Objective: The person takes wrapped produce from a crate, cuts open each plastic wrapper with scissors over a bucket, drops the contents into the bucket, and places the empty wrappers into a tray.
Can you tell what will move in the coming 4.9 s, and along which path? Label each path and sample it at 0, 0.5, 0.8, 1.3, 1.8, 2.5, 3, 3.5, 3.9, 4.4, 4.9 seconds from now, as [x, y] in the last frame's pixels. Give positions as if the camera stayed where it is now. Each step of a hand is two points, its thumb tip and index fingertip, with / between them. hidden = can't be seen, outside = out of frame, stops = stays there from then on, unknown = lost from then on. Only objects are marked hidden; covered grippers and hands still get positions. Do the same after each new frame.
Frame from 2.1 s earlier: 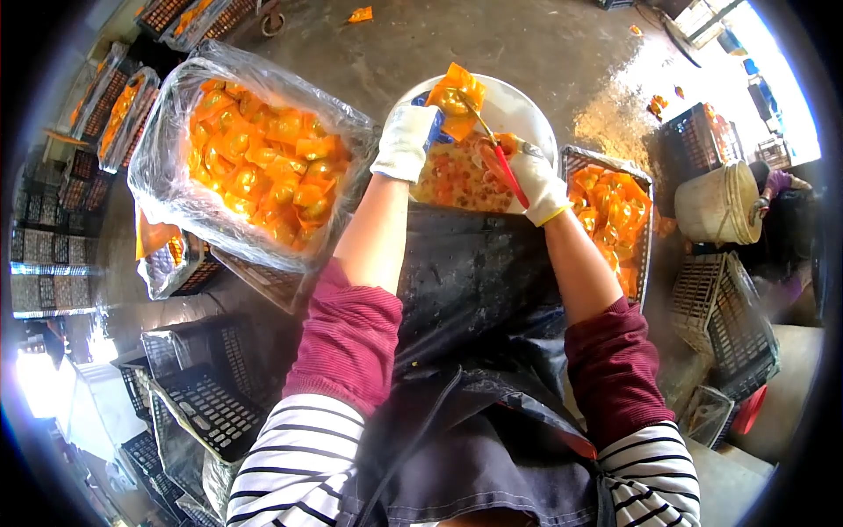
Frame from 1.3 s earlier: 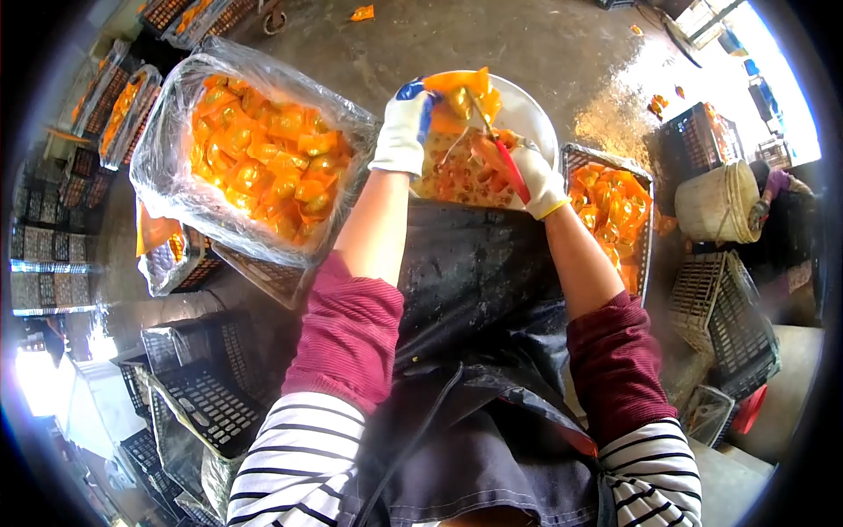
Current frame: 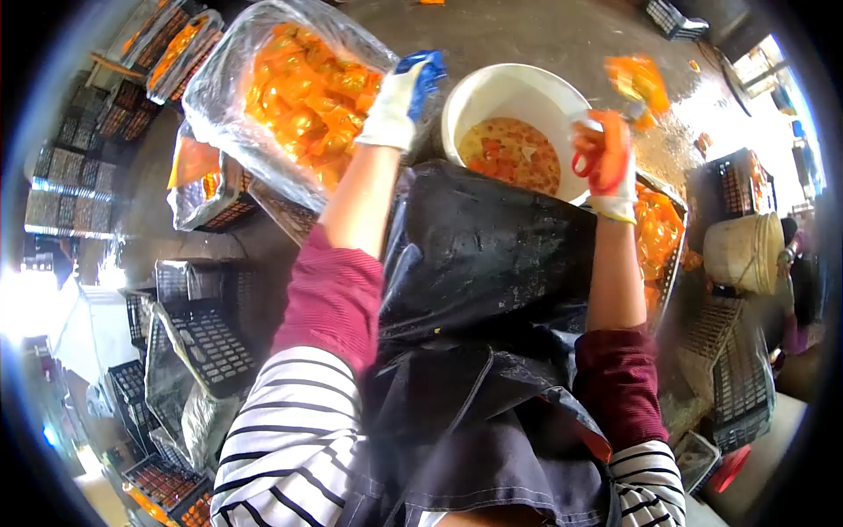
red-handled scissors: [611, 148] [607, 148] [602, 140] [544, 145] [549, 134] [641, 175] [657, 178] [611, 145] [580, 145] [541, 135] [543, 135]
orange plastic packet: hidden [346, 124] [343, 112] [487, 72] [516, 74] hidden hidden hidden hidden hidden hidden
orange plastic packet: hidden hidden hidden hidden hidden hidden [347, 131] [316, 128] [438, 69] [500, 70] [508, 73]
left hand: [435, 64]/[439, 59] [387, 143]/[371, 136] [324, 98]/[339, 95] [467, 50]/[482, 53] [492, 55]/[502, 67] [373, 93]/[378, 85] [386, 159]/[373, 141] [286, 124]/[321, 113] [436, 51]/[444, 45] [490, 44]/[500, 46] [505, 53]/[515, 57]
right hand: [613, 118]/[595, 118] [629, 129]/[601, 117] [612, 118]/[587, 114] [529, 148]/[527, 142] [539, 141]/[530, 138] [665, 167]/[647, 149] [679, 168]/[657, 149] [634, 138]/[623, 120] [586, 122]/[566, 115] [528, 148]/[522, 132] [532, 137]/[529, 133]

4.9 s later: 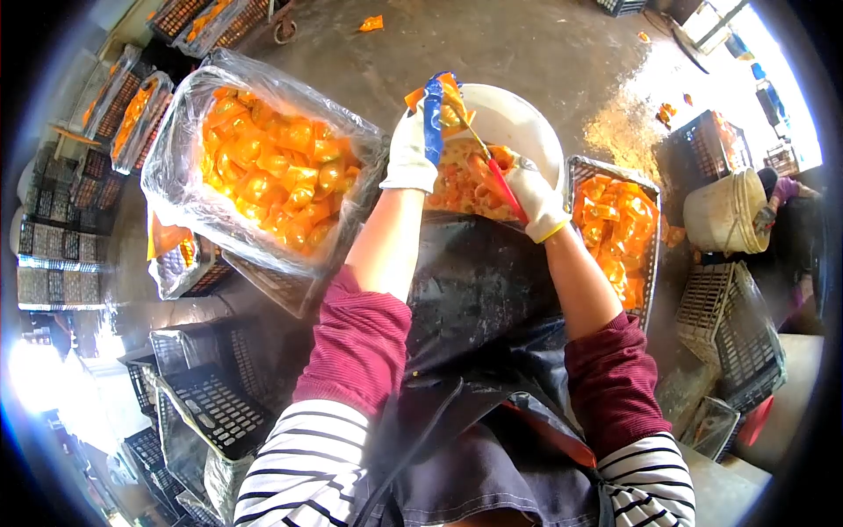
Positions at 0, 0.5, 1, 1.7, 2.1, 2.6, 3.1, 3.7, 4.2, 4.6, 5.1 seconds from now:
red-handled scissors: [490, 161] [495, 160] [493, 160] [494, 162] [495, 161] [491, 163] [497, 160] [574, 160] [546, 145] [540, 159] [500, 168]
orange plastic packet: [443, 104] [452, 108] [452, 113] [459, 116] [466, 118] [461, 121] [463, 119] hidden hidden hidden hidden
orange plastic packet: hidden hidden hidden hidden hidden hidden hidden [298, 180] [301, 180] [298, 155] [438, 111]
left hand: [434, 85]/[448, 85] [458, 114]/[456, 101] [460, 119]/[457, 103] [468, 125]/[461, 106] [469, 137]/[458, 118] [457, 115]/[451, 110] [458, 114]/[455, 107] [293, 188]/[283, 182] [319, 188]/[304, 193] [287, 143]/[305, 138] [422, 89]/[436, 99]
right hand: [478, 166]/[476, 161] [484, 167]/[485, 162] [478, 169]/[481, 164] [478, 168]/[479, 164] [477, 163]/[479, 162] [481, 167]/[474, 172] [490, 168]/[486, 180] [599, 137]/[563, 126] [557, 122]/[531, 122] [530, 135]/[512, 136] [483, 179]/[482, 166]

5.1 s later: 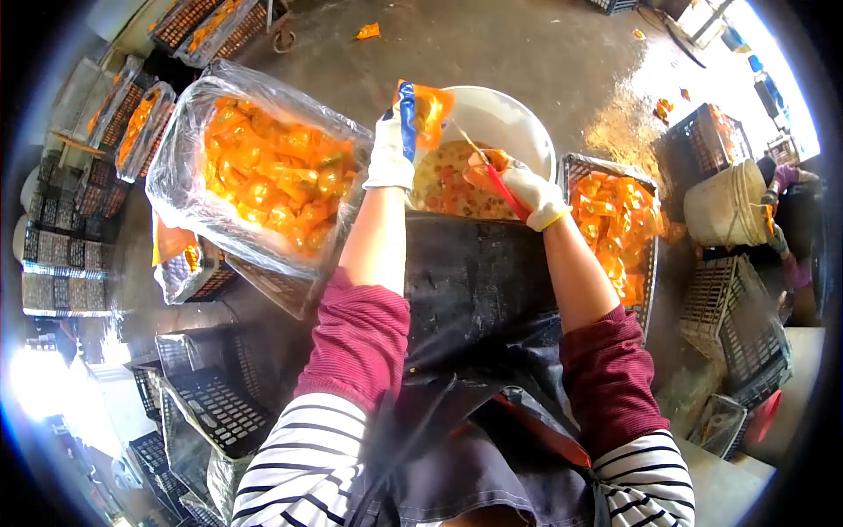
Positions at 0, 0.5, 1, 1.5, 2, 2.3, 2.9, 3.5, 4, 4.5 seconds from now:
red-handled scissors: [489, 166] [491, 155] [485, 155] [483, 155] [486, 155] [492, 155] [566, 152] [555, 142] [549, 143] [535, 153]
orange plastic packet: [427, 113] [446, 102] [459, 109] [464, 116] [463, 117] [466, 118] hidden hidden hidden hidden
left hand: [410, 92]/[425, 101] [436, 102]/[443, 100] [448, 126]/[449, 106] [436, 133]/[442, 112] [453, 113]/[450, 107] [458, 114]/[454, 109] [273, 199]/[273, 193] [329, 208]/[317, 199] [328, 211]/[317, 197] [297, 198]/[271, 182]
right hand: [472, 177]/[472, 165] [481, 156]/[477, 163] [472, 159]/[474, 150] [476, 157]/[475, 163] [483, 161]/[472, 169] [487, 154]/[479, 168] [590, 128]/[552, 117] [569, 119]/[543, 115] [567, 125]/[541, 118] [545, 135]/[521, 122]

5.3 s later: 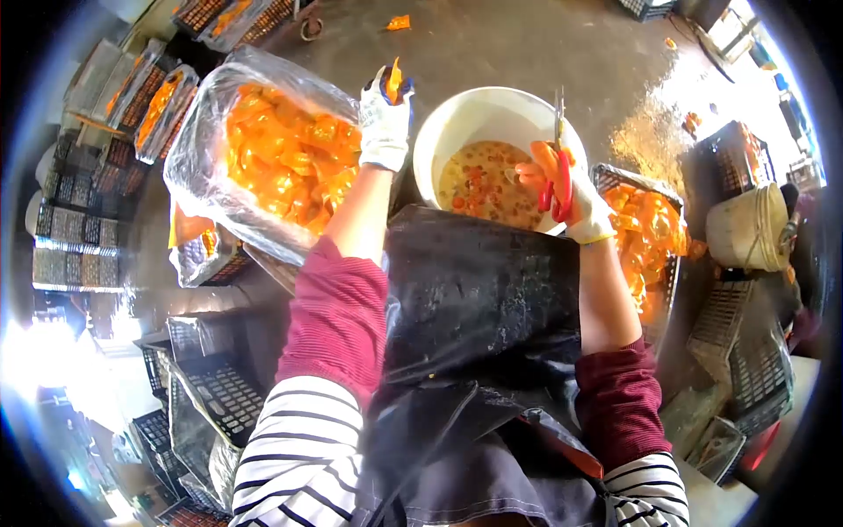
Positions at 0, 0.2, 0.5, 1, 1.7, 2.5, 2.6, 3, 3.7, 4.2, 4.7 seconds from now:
red-handled scissors: [558, 155] [555, 148] [540, 161] [524, 172] [528, 160] [534, 163] [534, 162] [532, 157] [616, 185] [580, 160] [563, 160]
orange plastic packet: [394, 83] [421, 116] [402, 108] [482, 117] [506, 113] [501, 111] [501, 109] [499, 106] [677, 185] hidden hidden
orange plastic packet: hidden hidden hidden hidden hidden hidden hidden hidden [341, 201] [351, 182] [367, 164]
left hand: [412, 83]/[393, 65] [428, 131]/[420, 113] [378, 87]/[402, 88] [458, 92]/[482, 96] [504, 120]/[498, 108] [485, 107]/[487, 105] [487, 107]/[489, 104] [489, 122]/[485, 108] [313, 157]/[318, 151] [362, 188]/[336, 175] [372, 172]/[361, 154]
right hand: [554, 153]/[541, 145] [554, 161]/[544, 153] [526, 168]/[519, 159] [514, 179]/[510, 176] [517, 163]/[514, 161] [523, 166]/[517, 174] [525, 167]/[518, 171] [524, 167]/[521, 157] [640, 160]/[611, 144] [594, 134]/[564, 131] [571, 139]/[546, 137]

